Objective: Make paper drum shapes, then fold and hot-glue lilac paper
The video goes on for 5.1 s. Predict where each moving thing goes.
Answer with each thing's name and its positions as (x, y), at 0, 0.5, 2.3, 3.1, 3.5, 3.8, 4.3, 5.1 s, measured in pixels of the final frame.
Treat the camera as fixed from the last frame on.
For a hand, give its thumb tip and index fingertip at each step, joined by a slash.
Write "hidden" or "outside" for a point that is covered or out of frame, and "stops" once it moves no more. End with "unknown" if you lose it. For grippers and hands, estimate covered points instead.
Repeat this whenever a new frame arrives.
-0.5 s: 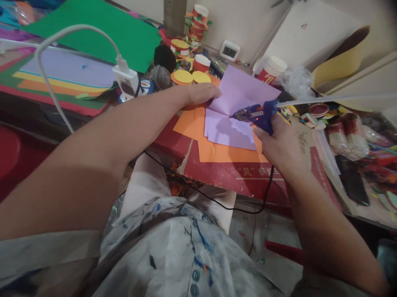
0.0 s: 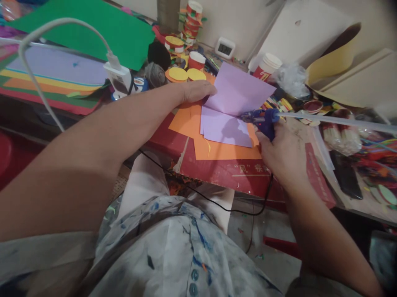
blue hot glue gun: (264, 121) (252, 130) (232, 116) (233, 115) (241, 127) (234, 130) (238, 127) (218, 123)
left hand: (213, 92)/(209, 102) (209, 96)/(210, 102) (209, 97)/(210, 103) (208, 99)/(208, 103) (211, 96)/(210, 102) stops
right hand: (257, 132)/(258, 123) (249, 142)/(249, 134) (228, 127)/(230, 114) (230, 127)/(232, 115) (241, 140)/(237, 132) (242, 140)/(236, 134) (247, 137)/(241, 134) (232, 132)/(222, 127)

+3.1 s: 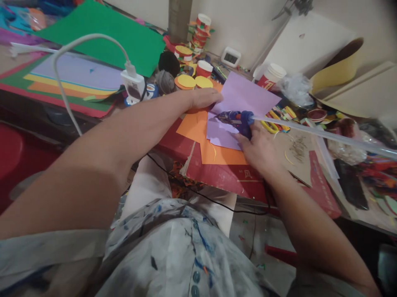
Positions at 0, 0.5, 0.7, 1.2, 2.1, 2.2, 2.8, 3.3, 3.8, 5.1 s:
blue hot glue gun: (239, 121) (247, 133) (240, 136) (244, 133) (224, 129) (242, 136) (321, 142) (299, 151) (308, 154) (308, 154)
lilac paper sheets: (236, 114) (236, 114) (234, 114) (233, 114) (234, 112) (235, 112) (229, 121) stops
left hand: (214, 105)/(213, 109) (217, 102)/(216, 107) (216, 101)/(213, 108) (214, 103)/(214, 108) (214, 101)/(211, 108) (216, 100)/(211, 106) (220, 115)/(220, 114) (209, 121)/(226, 117) (207, 122)/(226, 117) (214, 124)/(227, 116)
right hand: (235, 132)/(238, 121) (246, 145)/(242, 138) (247, 145)/(241, 140) (251, 143)/(246, 140) (237, 137)/(228, 132) (252, 145)/(243, 140) (312, 157)/(318, 145) (306, 162)/(303, 151) (233, 137)/(224, 128) (231, 144)/(222, 131)

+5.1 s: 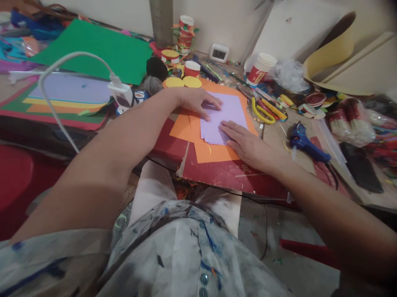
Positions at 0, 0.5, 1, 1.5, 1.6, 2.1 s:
left hand: (208, 123)/(221, 113) (215, 120)/(224, 108) (218, 97)/(224, 92) (217, 98)/(221, 92) (217, 99)/(221, 93) (220, 91)/(224, 90)
right hand: (226, 140)/(217, 129) (253, 117)/(246, 108) (220, 132)/(221, 112) (218, 128)/(218, 113) (216, 137)/(216, 117) (225, 128)/(218, 132)

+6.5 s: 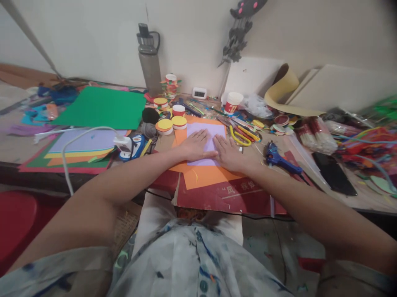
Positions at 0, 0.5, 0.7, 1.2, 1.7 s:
left hand: (218, 155)/(210, 135) (213, 143)/(211, 139) (214, 141)/(215, 141) (213, 137)/(212, 141) (206, 145)/(208, 144)
right hand: (212, 154)/(212, 140) (215, 159)/(212, 149) (215, 158)/(211, 154) (217, 156)/(214, 157) (225, 135)/(222, 135)

